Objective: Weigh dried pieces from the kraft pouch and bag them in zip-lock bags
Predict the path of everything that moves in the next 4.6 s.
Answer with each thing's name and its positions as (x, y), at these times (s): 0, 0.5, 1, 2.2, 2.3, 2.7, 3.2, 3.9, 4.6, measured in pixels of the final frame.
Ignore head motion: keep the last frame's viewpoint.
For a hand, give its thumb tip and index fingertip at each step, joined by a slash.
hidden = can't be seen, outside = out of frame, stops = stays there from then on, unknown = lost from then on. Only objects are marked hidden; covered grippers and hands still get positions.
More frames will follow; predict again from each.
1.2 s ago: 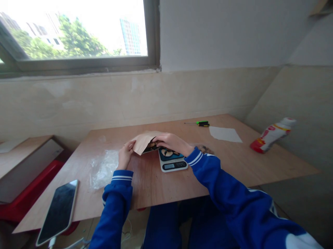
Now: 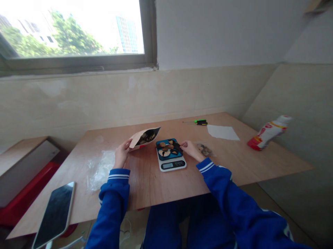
small black dried piece: hidden hidden hidden (222, 99) (222, 100) (217, 102) (174, 113) hidden hidden
right hand: (181, 146)/(180, 146) (184, 140)/(182, 141) (182, 143)/(180, 144) (215, 107)/(218, 106) (216, 108)/(218, 106) (211, 109)/(213, 108) (176, 118)/(176, 116) (167, 127)/(164, 128) (158, 147)/(157, 145)

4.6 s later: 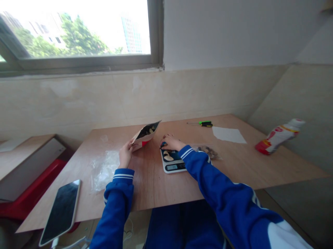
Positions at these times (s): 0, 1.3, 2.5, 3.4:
right hand: (162, 148)/(161, 146) (178, 134)/(177, 132) (183, 128)/(181, 126) (177, 130)/(175, 129)

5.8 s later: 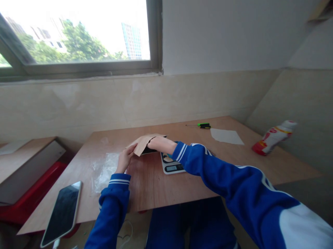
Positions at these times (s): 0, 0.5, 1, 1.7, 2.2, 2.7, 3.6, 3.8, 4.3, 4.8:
kraft paper pouch with red label: (145, 144) (145, 141) (145, 137) (139, 130) (142, 131) stops
clear zip-lock bag with red seal: hidden hidden hidden hidden hidden (120, 166) (176, 153) (176, 154) (159, 153) (157, 159)
portion of dark and tan dried slices: (168, 158) (168, 158) (168, 158) (168, 158) (168, 158) (168, 158) (168, 158) (168, 158) (168, 158) (175, 150)
left hand: (135, 152)/(138, 144) (134, 149)/(136, 144) (134, 147)/(135, 148) (133, 140)/(132, 142) (129, 147)/(124, 145) (122, 169)/(120, 167) (177, 171)/(176, 155) (169, 169)/(169, 156) (151, 157)/(148, 152) (148, 161)/(151, 161)
right hand: (150, 145)/(146, 146) (161, 135)/(158, 133) (173, 148)/(171, 145) (212, 176)/(207, 176) (225, 176)/(218, 176) (224, 177)/(216, 178) (183, 165)/(181, 165) (185, 161)/(184, 163) (183, 153)/(183, 147) (178, 147)/(175, 144)

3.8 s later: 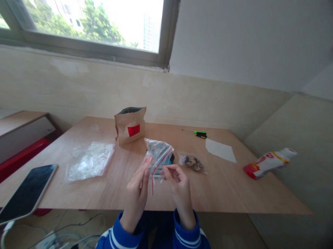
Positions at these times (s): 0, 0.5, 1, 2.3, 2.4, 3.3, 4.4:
clear zip-lock bag with red seal: (159, 158) (141, 153) (138, 159) (136, 158) (136, 157) (141, 156) (140, 158)
portion of dark and tan dried slices: (159, 155) (159, 155) (162, 152) (137, 160) (138, 159) (143, 158) (141, 161)
left hand: (146, 173)/(149, 159) (131, 155)/(131, 150) (128, 158)/(132, 159) (126, 158)/(133, 159) (125, 157)/(132, 157) (132, 157)/(136, 155) (131, 158)/(136, 156)
right hand: (165, 167)/(165, 170) (169, 157)/(171, 151) (166, 151)/(165, 147) (151, 153)/(143, 155) (157, 153)/(149, 153) (155, 160)/(155, 158) (159, 156)/(161, 148)

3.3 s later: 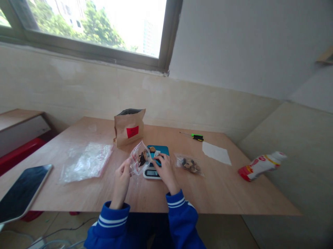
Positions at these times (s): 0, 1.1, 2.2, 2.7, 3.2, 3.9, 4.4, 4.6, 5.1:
clear zip-lock bag with red seal: (139, 158) (138, 160) (135, 162) (140, 161) (137, 160) (141, 164) (144, 175) (152, 173) (155, 178)
portion of dark and tan dried slices: (142, 159) (140, 162) (138, 164) (141, 163) (139, 161) (142, 165) (144, 175) (152, 176) (155, 180)
bunch of dark dried pieces: hidden (159, 156) (157, 141) hidden hidden hidden hidden hidden hidden
left hand: (131, 158)/(135, 156) (130, 159)/(134, 157) (128, 159)/(134, 158) (133, 158)/(138, 157) (129, 159)/(134, 157) (132, 160)/(138, 159) (131, 158)/(144, 158) (139, 164)/(150, 161) (144, 165)/(150, 166)
right hand: (153, 161)/(153, 159) (157, 158)/(159, 149) (154, 145)/(156, 135) (139, 158)/(142, 141) (164, 159)/(163, 154) (159, 151)/(156, 148) (162, 158)/(158, 160) (171, 160)/(166, 161) (171, 166)/(168, 166)

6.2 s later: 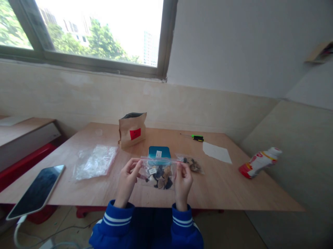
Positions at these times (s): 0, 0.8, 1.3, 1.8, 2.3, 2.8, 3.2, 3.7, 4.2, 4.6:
portion of dark and tan dried slices: (159, 178) (156, 172) (157, 176) (154, 178) (155, 174) stops
left hand: (142, 161)/(143, 164) (137, 155)/(138, 160) (140, 160)/(141, 162) (137, 161)/(136, 163) (139, 161)/(140, 161) (141, 162)/(142, 165) (136, 161)/(136, 163) (141, 163)/(143, 164) (147, 167)/(148, 168) (148, 168)/(149, 168)
right hand: (179, 164)/(176, 164) (174, 160)/(172, 161) (175, 164)/(172, 164) (174, 164)/(171, 165) (169, 163)/(169, 161) (166, 164)/(165, 163) (166, 165)/(164, 167) (163, 168)/(162, 170) (166, 168)/(164, 171) (161, 169)/(160, 170)

